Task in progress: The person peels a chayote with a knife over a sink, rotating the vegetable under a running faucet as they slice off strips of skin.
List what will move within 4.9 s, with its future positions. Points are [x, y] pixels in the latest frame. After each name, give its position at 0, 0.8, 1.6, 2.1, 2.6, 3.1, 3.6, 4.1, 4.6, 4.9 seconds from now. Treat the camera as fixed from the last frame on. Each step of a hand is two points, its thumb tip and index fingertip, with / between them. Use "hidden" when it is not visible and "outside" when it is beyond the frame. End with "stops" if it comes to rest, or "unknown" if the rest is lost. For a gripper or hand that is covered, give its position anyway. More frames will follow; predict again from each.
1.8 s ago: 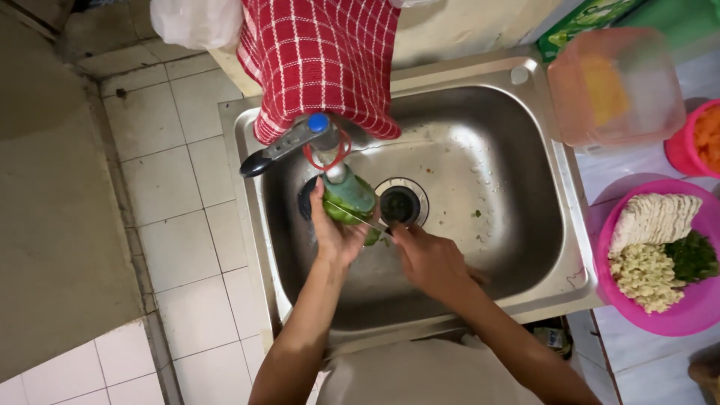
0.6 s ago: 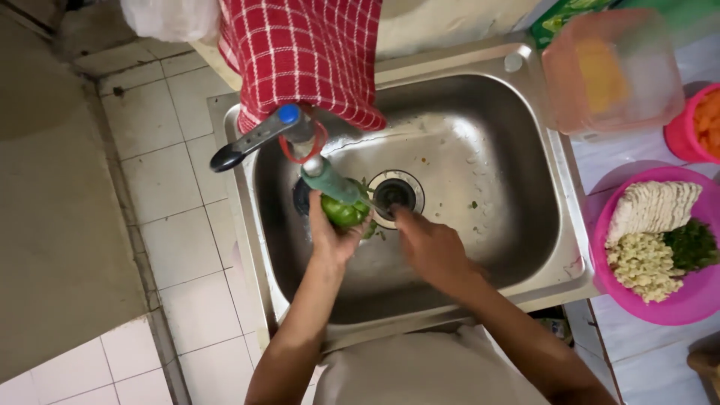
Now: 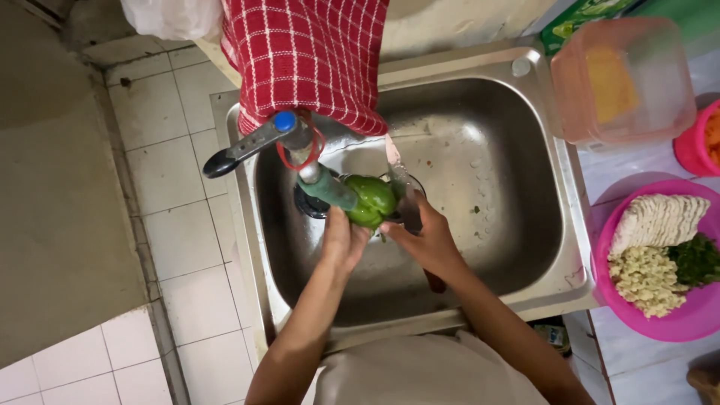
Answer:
green chayote: [368, 200] [375, 215] [334, 205] [330, 202] [332, 195] [331, 189] [321, 189] [329, 193] [346, 188] [358, 181]
kitchen knife with wooden handle: [409, 208] [414, 191] [369, 204] [369, 205] [366, 203] [368, 196] [360, 208] [370, 196] [388, 200] [396, 195]
left hand: [337, 191]/[356, 186] [357, 204]/[361, 189] [306, 176]/[334, 175] [302, 172]/[335, 174] [299, 179]/[336, 178] [298, 177]/[329, 169] [307, 178]/[301, 168] [311, 183]/[326, 170] [323, 189]/[323, 173] [351, 195]/[331, 163]
right hand: [385, 226]/[393, 190] [399, 187]/[394, 176] [341, 206]/[346, 206] [340, 203]/[332, 198] [335, 215]/[349, 185] [367, 203]/[368, 187] [367, 218]/[361, 191] [368, 210]/[367, 188] [369, 192]/[369, 182] [375, 200]/[380, 166]

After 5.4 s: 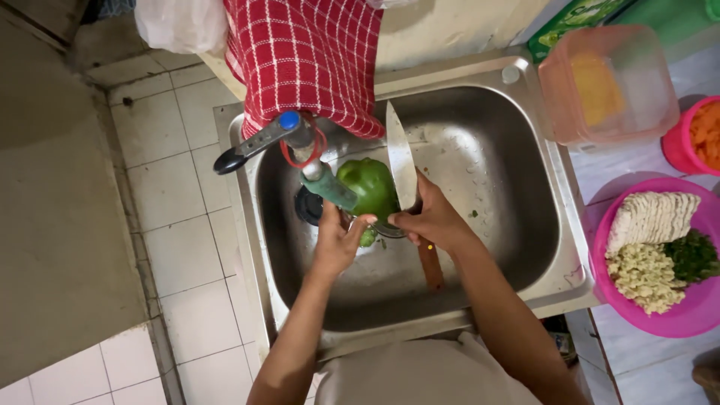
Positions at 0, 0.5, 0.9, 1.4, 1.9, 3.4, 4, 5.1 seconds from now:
green chayote: [367, 189] [349, 186] [338, 191] [330, 195] [335, 192] [331, 197] [337, 197] [345, 199]
kitchen knife with wooden handle: [409, 200] [390, 205] [387, 201] [395, 202] [362, 237] [361, 236] [371, 236] [374, 237]
left hand: [373, 216]/[351, 180] [374, 219]/[329, 167] [334, 192]/[313, 173] [343, 198]/[304, 176] [330, 194]/[315, 179] [290, 200]/[311, 176] [319, 226]/[327, 179] [364, 232]/[332, 177]
right hand: [391, 220]/[389, 176] [365, 216]/[371, 195] [371, 211]/[366, 183] [368, 214]/[369, 218] [359, 248]/[371, 204] [356, 246]/[364, 205] [366, 244]/[374, 191] [374, 245]/[383, 192]

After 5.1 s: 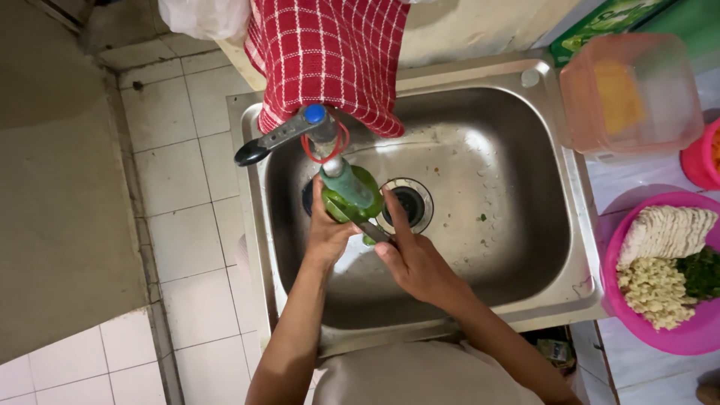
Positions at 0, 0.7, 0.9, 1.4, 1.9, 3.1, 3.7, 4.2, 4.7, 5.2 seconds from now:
green chayote: [352, 195] [361, 202] [363, 204] [363, 210] [365, 206] [355, 194] [360, 196] [353, 196] [361, 198] [349, 189]
kitchen knife with wooden handle: [380, 235] [381, 242] [381, 244] [387, 235] [388, 224] [394, 221] [399, 227] [391, 218] [393, 219] [388, 221]
left hand: [369, 229]/[339, 172] [382, 232]/[347, 172] [386, 233]/[350, 173] [386, 248]/[345, 182] [382, 241]/[348, 181] [373, 222]/[347, 173] [377, 223]/[345, 172] [369, 214]/[343, 173] [376, 215]/[348, 177] [363, 210]/[323, 171]
right hand: [380, 243]/[392, 189] [377, 251]/[395, 189] [379, 254]/[397, 189] [383, 236]/[385, 198] [392, 216]/[374, 207] [396, 238]/[404, 228] [396, 238]/[404, 223] [390, 231]/[398, 219] [391, 231]/[398, 217] [388, 235]/[397, 224]

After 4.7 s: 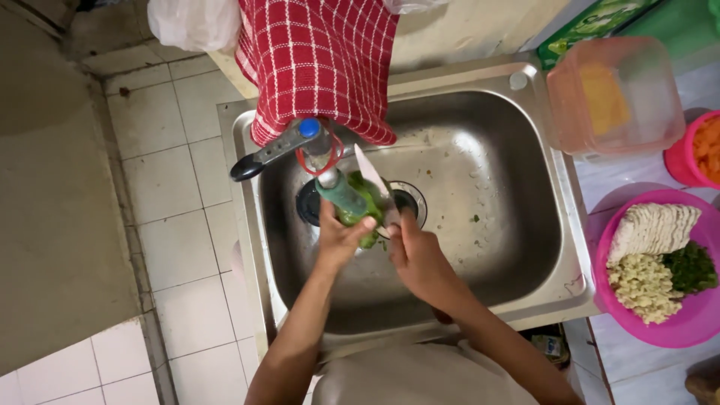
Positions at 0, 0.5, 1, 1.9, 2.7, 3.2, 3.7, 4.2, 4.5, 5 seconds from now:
green chayote: [360, 201] [348, 193] [345, 197] [357, 204] [356, 199] [356, 206] [364, 209] [354, 205] [352, 207] [358, 214]
kitchen knife with wooden handle: [393, 222] [387, 224] [377, 216] [381, 216] [393, 241] [392, 242] [393, 238] [422, 223] [404, 249] [392, 257]
left hand: [375, 218]/[347, 181] [362, 213]/[321, 175] [352, 212]/[320, 184] [346, 205]/[355, 194] [370, 220]/[350, 182] [375, 240]/[339, 178] [382, 231]/[353, 185] [373, 229]/[342, 182] [372, 235]/[339, 181] [370, 247]/[354, 188]
right hand: [390, 234]/[397, 220] [388, 239]/[396, 228] [370, 230]/[374, 215] [375, 228]/[380, 223] [401, 261]/[400, 243] [397, 260]/[399, 246] [402, 251]/[402, 240] [420, 239]/[423, 218] [412, 265]/[411, 249] [406, 272]/[405, 263]

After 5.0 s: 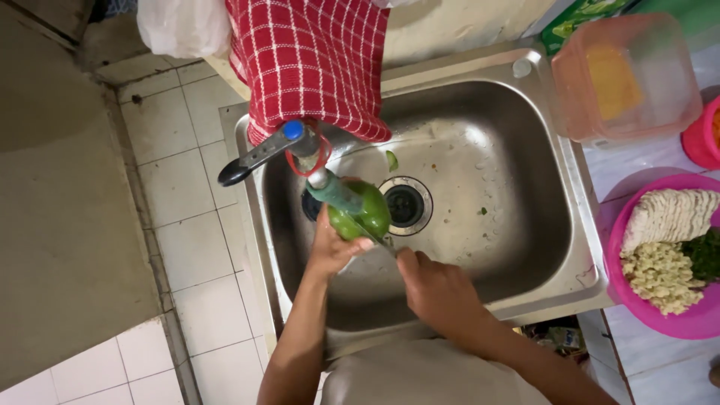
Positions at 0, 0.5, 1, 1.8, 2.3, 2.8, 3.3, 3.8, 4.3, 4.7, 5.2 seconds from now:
green chayote: [359, 211] [365, 208] [369, 208] [360, 205] [365, 205] [365, 204] [374, 212] [366, 207] [377, 213] stops
kitchen knife with wooden handle: [395, 253] [402, 234] [411, 212] [391, 240] [390, 241] [394, 242] [399, 236] [409, 226] [405, 230] [411, 233] [410, 224]
left hand: [371, 244]/[354, 185] [386, 231]/[349, 183] [388, 237]/[361, 182] [352, 220]/[348, 195] [358, 218]/[353, 193] [370, 221]/[351, 192] [389, 232]/[353, 201] [364, 211]/[359, 203] [366, 210]/[374, 200] [374, 218]/[374, 200] [387, 225]/[369, 199]
right hand: [409, 268]/[408, 259] [425, 256]/[421, 240] [392, 229]/[402, 195] [401, 258]/[396, 235] [401, 257]/[399, 238] [400, 259]/[398, 246] [400, 249]/[403, 235] [407, 240]/[415, 231] [400, 243]/[409, 233] [403, 243]/[411, 242] [403, 243]/[413, 228]

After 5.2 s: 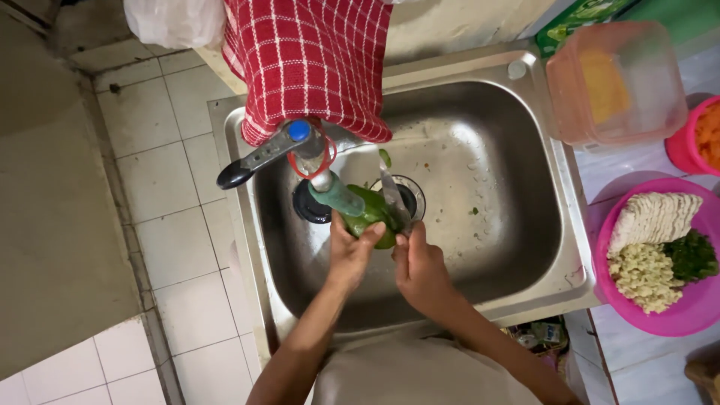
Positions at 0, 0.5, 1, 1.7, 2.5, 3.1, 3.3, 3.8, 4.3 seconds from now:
green chayote: [369, 216] [359, 215] [357, 209] [366, 212] [370, 215] [361, 210] [357, 209] [350, 212] [363, 216]
kitchen knife with wooden handle: [403, 224] [396, 228] [387, 227] [392, 239] [396, 239] [388, 241] [385, 239] [386, 237] [391, 239]
left hand: [380, 224]/[362, 199] [376, 230]/[359, 202] [354, 209]/[353, 197] [349, 210]/[357, 195] [376, 226]/[356, 203] [336, 209]/[352, 200] [335, 205]/[347, 200] [339, 207]/[334, 193] [361, 217]/[346, 200]
right hand: [396, 242]/[406, 227] [394, 247]/[400, 221] [389, 241]/[393, 231] [398, 258]/[394, 239] [396, 244]/[401, 222] [388, 259]/[392, 247] [385, 254]/[390, 243] [386, 253]/[389, 232] [389, 257]/[395, 229]

